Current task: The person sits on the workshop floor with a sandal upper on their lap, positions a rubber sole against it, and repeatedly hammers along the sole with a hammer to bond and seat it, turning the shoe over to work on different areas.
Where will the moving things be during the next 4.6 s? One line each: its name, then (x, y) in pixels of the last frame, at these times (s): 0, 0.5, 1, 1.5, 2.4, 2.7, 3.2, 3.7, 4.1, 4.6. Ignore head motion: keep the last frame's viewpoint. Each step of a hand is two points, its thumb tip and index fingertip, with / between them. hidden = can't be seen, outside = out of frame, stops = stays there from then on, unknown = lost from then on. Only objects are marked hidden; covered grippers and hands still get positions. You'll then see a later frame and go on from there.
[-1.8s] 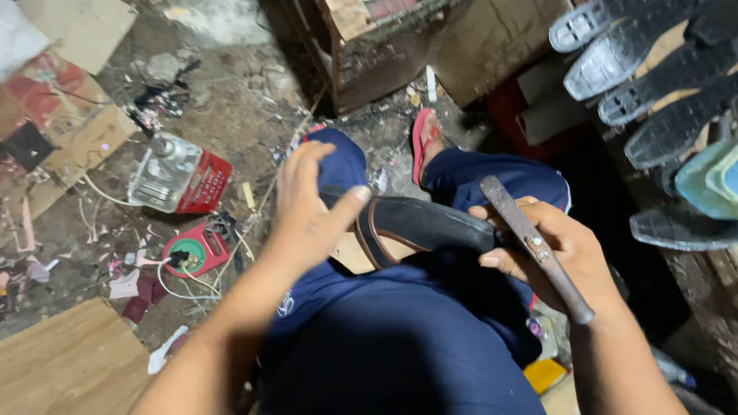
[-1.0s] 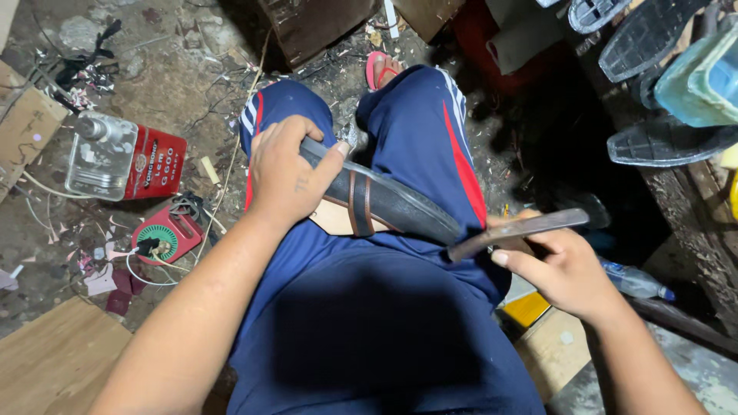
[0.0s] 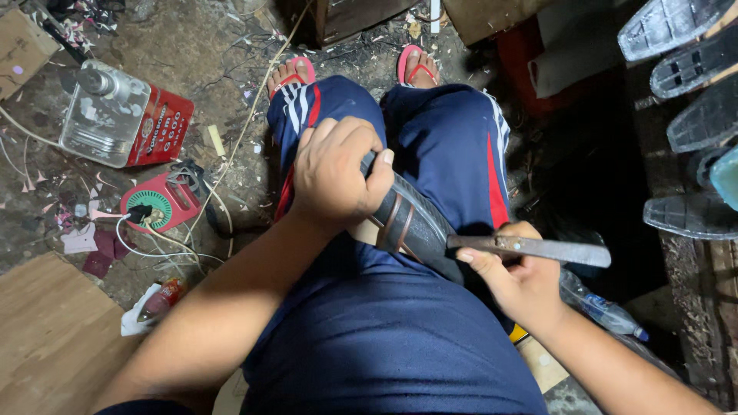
black strapped shoe with ribbed sole on a wooden last: (406, 225) (410, 226) (412, 228) (406, 197) (488, 196) (493, 192) (464, 191) (457, 194) (457, 128) (418, 130)
cobbler's hammer with wooden handle: (521, 248) (486, 183) (495, 203) (504, 244) hidden hidden hidden hidden (459, 258) (514, 224)
left hand: (386, 156)/(374, 155) (393, 164)/(378, 158) (387, 161)/(377, 160) (389, 235)/(388, 161) (449, 244)/(430, 170) (440, 250)/(429, 171) (428, 231)/(408, 168) (427, 230)/(403, 168) (413, 216)/(399, 107) (384, 169)/(395, 107)
right hand: (469, 257)/(494, 251) (427, 217)/(438, 208) (433, 222)/(452, 210) (492, 255)/(516, 242) (538, 277)/(482, 170) (526, 295)/(502, 157) (513, 258)/(460, 182) (505, 258)/(455, 181) (461, 275)/(481, 223) (497, 252)/(488, 214)

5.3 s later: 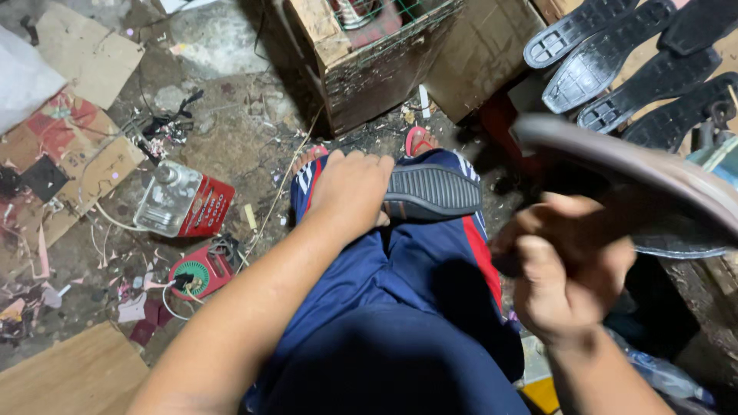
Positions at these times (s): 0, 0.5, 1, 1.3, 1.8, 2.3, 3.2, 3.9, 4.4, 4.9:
black strapped shoe with ribbed sole on a wooden last: (409, 193) (396, 182) (366, 241) (368, 239) (366, 241) (372, 240) (373, 248) (423, 202) (413, 205) (408, 200)
cobbler's hammer with wooden handle: (611, 202) (493, 176) (478, 231) (443, 204) (415, 189) (459, 209) (462, 286) stops
left hand: (379, 223)/(381, 177) (353, 193)/(341, 149) (364, 173)/(344, 163) (362, 175)/(341, 165) (366, 179)/(349, 168) (364, 175)/(348, 168) (399, 242)/(368, 184) (404, 234)/(377, 152) (357, 195)/(359, 169) (326, 214)/(330, 165)
right hand: (492, 235)/(497, 208) (474, 204)/(488, 174) (453, 241)/(450, 231) (417, 223)/(427, 225) (397, 222)/(407, 212) (435, 231)/(444, 218) (467, 292)/(471, 268) (465, 277)/(490, 215) (466, 263)/(500, 200) (456, 254)/(508, 182)

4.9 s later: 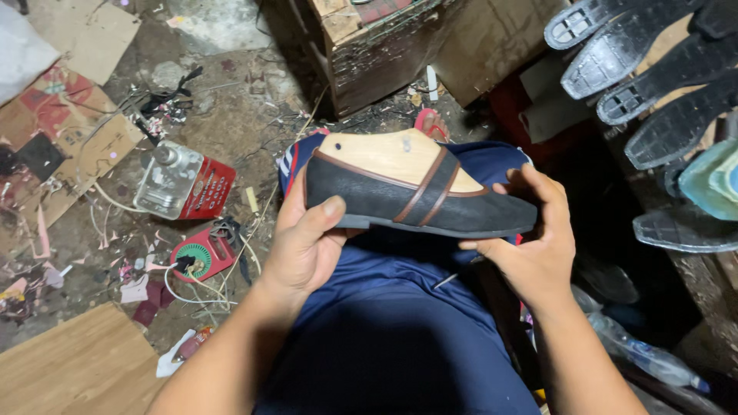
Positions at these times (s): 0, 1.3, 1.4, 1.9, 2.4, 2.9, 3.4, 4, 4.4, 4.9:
black strapped shoe with ribbed sole on a wooden last: (417, 188) (402, 271) (402, 270) (399, 274) (395, 240) (357, 231) (350, 232) (329, 171) (344, 199) (351, 176)
cobbler's hammer with wooden handle: (475, 280) hidden hidden hidden hidden (473, 270) (552, 309) (504, 263) (489, 201) (514, 205)
left hand: (334, 201)/(337, 149) (360, 304)/(377, 251) (361, 302)/(379, 253) (360, 298)/(374, 250) (366, 285)/(361, 202) (421, 272)/(421, 219) (416, 281)/(421, 239) (397, 265)/(405, 234) (383, 235)/(382, 186) (402, 220)/(396, 159)
right hand: (463, 243)/(521, 170) (438, 290)/(472, 236) (439, 282)/(473, 234) (437, 282)/(470, 243) (444, 256)/(463, 212) (466, 291)/(493, 257) (504, 314)/(522, 303) (443, 282)/(482, 273) (430, 215)/(463, 217) (432, 212)/(478, 217)

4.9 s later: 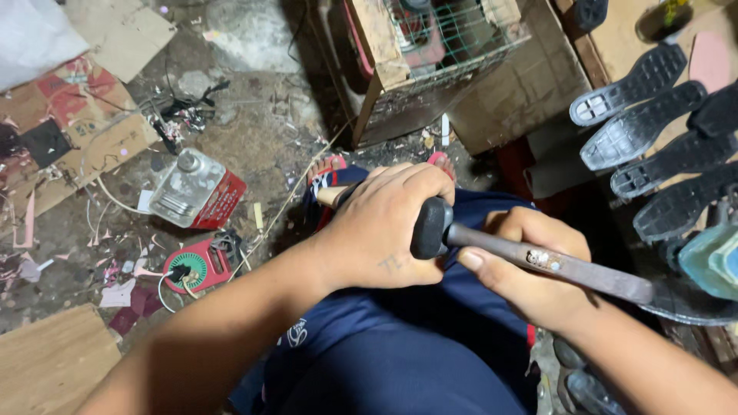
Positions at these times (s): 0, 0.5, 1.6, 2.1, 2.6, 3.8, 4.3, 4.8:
black strapped shoe with ribbed sole on a wooden last: (392, 213) (394, 213) (357, 189) (349, 190) (394, 210) hidden hidden hidden
cobbler's hammer with wooden handle: (542, 261) (513, 283) (645, 117) (659, 165) stops
left hand: (435, 261)/(440, 204) (432, 255)/(431, 197) (384, 209)/(365, 150) (303, 153)/(293, 99) (301, 131)/(317, 131) (344, 159)/(326, 149) (346, 166)/(331, 156) (347, 166)/(336, 160)
right hand: (466, 257)/(509, 268) (446, 275)/(476, 280) (620, 119)/(658, 110) (514, 168)/(482, 183) (476, 261)/(450, 205) unknown

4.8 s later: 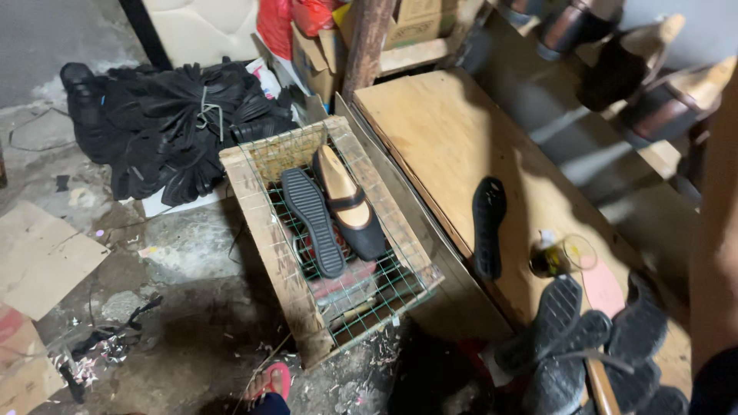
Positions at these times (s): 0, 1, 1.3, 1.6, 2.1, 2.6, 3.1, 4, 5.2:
soleless black strapped shoe on a wooden last: hidden hidden hidden outside outside outside outside (364, 207) (368, 240)
black strapped shoe with pink underside on a wooden last: (347, 203) (347, 203) (347, 203) (347, 203) (347, 203) (347, 203) (347, 203) outside outside
left hand: (287, 407)/(274, 399) outside/(267, 409) outside/(300, 401) outside outside/(321, 394) outside/(356, 383) (363, 226)/(330, 206) outside/(263, 385) outside

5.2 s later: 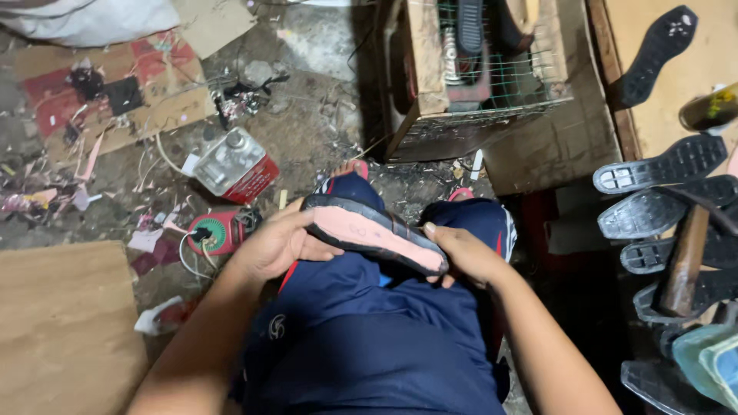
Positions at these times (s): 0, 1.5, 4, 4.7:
black strapped shoe with pink underside on a wooden last: (375, 234) (376, 255) stops
left hand: (308, 204)/(339, 208) outside unknown
right hand: (432, 229)/(418, 246) (423, 156)/(439, 162) (451, 172)/(479, 158) (462, 245)/(445, 211)

